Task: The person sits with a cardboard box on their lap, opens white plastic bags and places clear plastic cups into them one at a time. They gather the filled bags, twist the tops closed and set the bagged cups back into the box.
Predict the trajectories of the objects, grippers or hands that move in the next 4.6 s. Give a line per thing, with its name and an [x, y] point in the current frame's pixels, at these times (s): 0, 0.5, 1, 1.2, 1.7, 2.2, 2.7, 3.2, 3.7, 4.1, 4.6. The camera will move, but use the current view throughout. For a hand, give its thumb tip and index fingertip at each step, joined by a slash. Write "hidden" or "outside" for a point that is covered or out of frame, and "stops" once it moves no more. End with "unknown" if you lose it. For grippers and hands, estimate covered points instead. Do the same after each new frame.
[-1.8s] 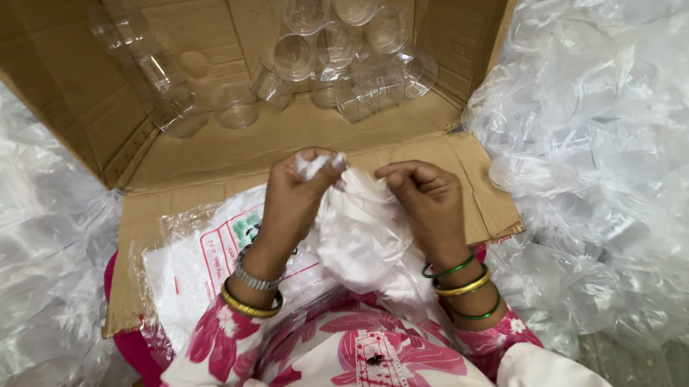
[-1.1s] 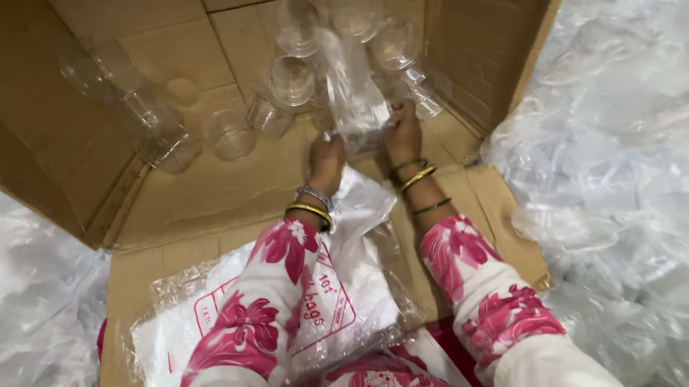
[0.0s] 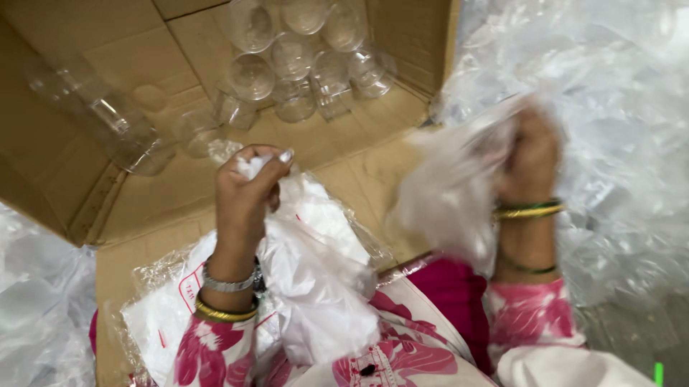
bunch of white plastic bags: [312, 274] [320, 267] [313, 270] [318, 269] [331, 270] [331, 278] [338, 255] [357, 208] [343, 221] [339, 237] [348, 237]
thin translucent plastic bag: hidden hidden hidden hidden hidden [335, 221] [373, 194] [361, 125] [375, 128] [466, 176] hidden
clear plastic cup: [332, 84] [332, 84] [332, 84] [332, 84] [332, 84] [332, 84] [332, 84] [332, 84] [345, 125] [451, 195] hidden
left hand: [283, 158]/[280, 157] [274, 172]/[293, 175] [282, 199]/[284, 196] [278, 191]/[288, 188] [317, 164]/[316, 156] [303, 178]/[284, 168] [318, 124]/[333, 145] [325, 116]/[325, 111] [319, 106]/[324, 110] [301, 142]/[297, 131] [307, 146]/[297, 143]
right hand: [526, 106]/[509, 117] [481, 149]/[547, 124] [478, 93]/[511, 73] [511, 86]/[522, 72] [341, 198]/[340, 186] [341, 159]/[341, 151] [404, 79]/[394, 88] [355, 113]/[355, 107] [355, 115]/[353, 116] [507, 135]/[504, 134] [400, 156]/[390, 145]

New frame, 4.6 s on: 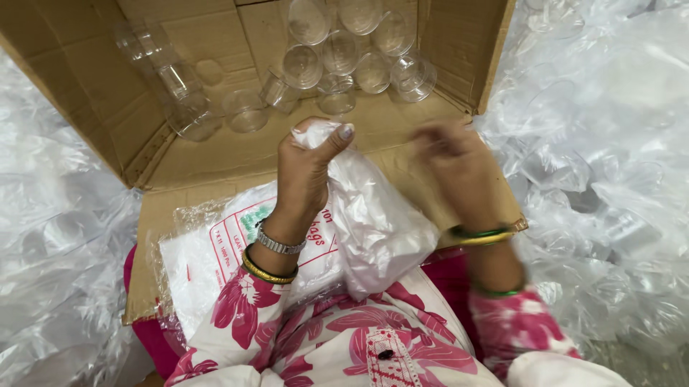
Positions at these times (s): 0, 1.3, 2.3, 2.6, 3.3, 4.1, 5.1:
bunch of white plastic bags: [371, 220] [327, 207] [324, 224] [320, 246] [351, 231] [351, 252] [385, 235]
thin translucent plastic bag: hidden [256, 95] [275, 113] [370, 170] hidden hidden hidden
thin translucent plastic bag: hidden hidden hidden hidden hidden [406, 232] [436, 177]
clear plastic cup: [309, 19] [309, 19] [286, 113] [367, 169] hidden hidden hidden
left hand: [349, 129]/[339, 126] [280, 114]/[286, 120] [272, 115]/[283, 113] [319, 120]/[330, 125] [344, 139]/[345, 118] [367, 148]/[366, 148] [395, 128]/[392, 133]
right hand: [431, 155]/[424, 143] [320, 73]/[316, 71] [321, 101]/[313, 94] [363, 155]/[351, 153] unknown

